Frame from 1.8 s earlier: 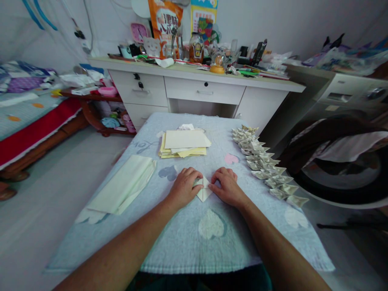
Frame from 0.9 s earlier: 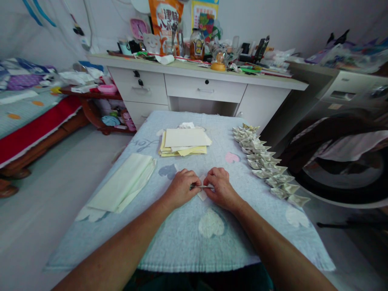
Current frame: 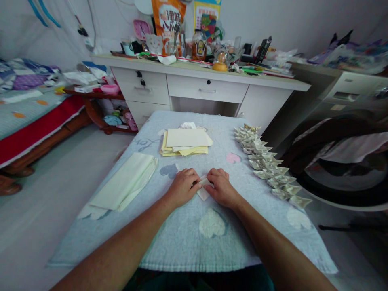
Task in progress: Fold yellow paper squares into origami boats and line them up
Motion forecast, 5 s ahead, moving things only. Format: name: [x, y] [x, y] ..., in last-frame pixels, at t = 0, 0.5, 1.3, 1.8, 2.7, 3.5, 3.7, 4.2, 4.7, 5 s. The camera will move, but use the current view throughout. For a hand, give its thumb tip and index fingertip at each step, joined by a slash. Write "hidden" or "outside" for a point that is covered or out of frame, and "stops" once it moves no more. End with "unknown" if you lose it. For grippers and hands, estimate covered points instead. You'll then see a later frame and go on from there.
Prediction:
left hand: [201, 185]/[199, 187] [199, 184]/[197, 185] [198, 182]/[194, 184] [197, 181]/[193, 184] [202, 188]/[207, 187] [203, 184]/[206, 186] [203, 183]/[206, 185] [200, 184]/[204, 175] [201, 187]/[199, 188] [201, 187]/[199, 189]
right hand: [206, 186]/[206, 187] [207, 183]/[210, 186] [209, 182]/[212, 186] [208, 182]/[212, 186] [212, 184]/[215, 184] [214, 184]/[216, 186] [215, 182]/[215, 186] [209, 185]/[209, 176] [205, 187]/[204, 186] [206, 188]/[205, 187]

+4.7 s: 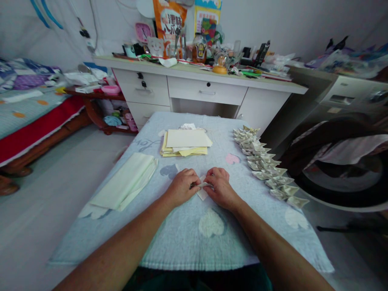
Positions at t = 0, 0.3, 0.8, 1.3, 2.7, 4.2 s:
left hand: [200, 187]/[199, 188] [200, 187]/[199, 189] [198, 186]/[198, 187] [198, 185]/[196, 185] [199, 182]/[205, 180] [202, 184]/[205, 179]
right hand: [205, 188]/[204, 186] [205, 188]/[204, 187] [205, 186]/[203, 187] [207, 183]/[208, 186] [208, 181]/[212, 185] [210, 187]/[211, 183]

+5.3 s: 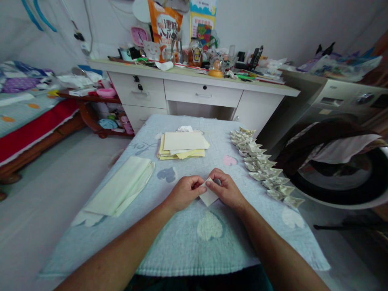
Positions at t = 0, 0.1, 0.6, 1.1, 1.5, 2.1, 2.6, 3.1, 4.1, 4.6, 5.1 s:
folded pale yellow paper: [209, 193] [209, 194] [206, 180] [205, 184] [201, 178] [202, 177] [205, 187] [202, 192] [203, 186] stops
left hand: [207, 189]/[202, 192] [207, 190]/[201, 193] [203, 180]/[200, 180] [201, 179]/[198, 182] [198, 180]/[196, 176] [196, 177]/[196, 177] [193, 186]/[198, 186] [192, 192]/[197, 191] [196, 191]/[195, 192] [197, 188]/[196, 191] [197, 185]/[194, 188]
right hand: [206, 181]/[209, 186] [207, 181]/[211, 187] [204, 184]/[208, 183] [203, 187]/[207, 187] [206, 181]/[206, 184] [206, 183]/[205, 175] [204, 188]/[203, 181] [208, 195]/[203, 193] [211, 194]/[212, 192] [210, 188]/[211, 191] [209, 186]/[212, 190]

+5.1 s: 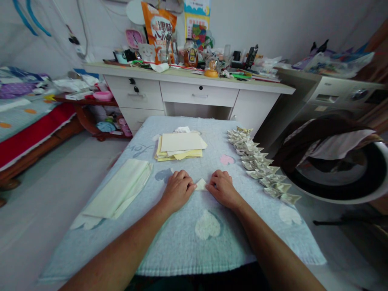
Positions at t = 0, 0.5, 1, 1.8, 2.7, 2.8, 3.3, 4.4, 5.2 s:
left hand: [195, 185]/[192, 189] [195, 185]/[191, 188] [195, 185]/[192, 188] [195, 186]/[191, 189] [194, 186]/[198, 187] [195, 186]/[198, 187] [197, 188]/[197, 187] [196, 188]/[203, 181] [198, 184]/[201, 183]
right hand: [207, 186]/[211, 189] [207, 185]/[211, 189] [207, 185]/[211, 189] [205, 188]/[199, 188] [201, 188]/[198, 188] [201, 187]/[198, 188] [201, 187]/[201, 183] [217, 185]/[214, 173] [207, 185]/[205, 186]

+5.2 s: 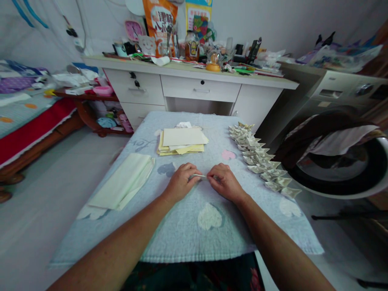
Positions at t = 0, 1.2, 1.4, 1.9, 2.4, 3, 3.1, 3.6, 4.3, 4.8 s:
left hand: [200, 178]/[203, 177] [200, 176]/[201, 177] [200, 177]/[201, 178] [198, 174]/[200, 178] [201, 177]/[203, 178] [196, 173]/[197, 174] [195, 173]/[196, 173] [197, 178]/[198, 179] [203, 181]/[203, 170] [202, 183]/[205, 165]
right hand: [209, 179]/[207, 180] [204, 178]/[203, 181] [204, 177]/[204, 181] [204, 177]/[203, 180] [204, 178]/[204, 181] [215, 171]/[216, 174] [215, 170]/[216, 170] [205, 174]/[208, 178] [204, 180]/[209, 174] [207, 179]/[208, 175]

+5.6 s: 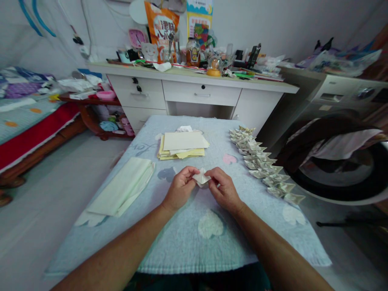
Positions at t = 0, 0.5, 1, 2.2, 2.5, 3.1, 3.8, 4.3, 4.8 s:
folded pale yellow paper: [202, 179] [201, 179] [203, 182] [204, 183] [204, 183] [206, 188] stops
left hand: [199, 180]/[199, 174] [203, 183]/[197, 168] [206, 185]/[205, 184] [206, 185]/[204, 187] [205, 185]/[202, 178] [201, 188]/[206, 186] [204, 192]/[206, 190] [201, 189]/[203, 191] [201, 186]/[200, 187]
right hand: [211, 183]/[204, 178] [209, 181]/[207, 176] [206, 180]/[208, 183] [206, 181]/[207, 182] [207, 178]/[210, 185] [213, 185]/[210, 186] [212, 193]/[209, 189] [211, 189]/[209, 190] [210, 185]/[212, 188]

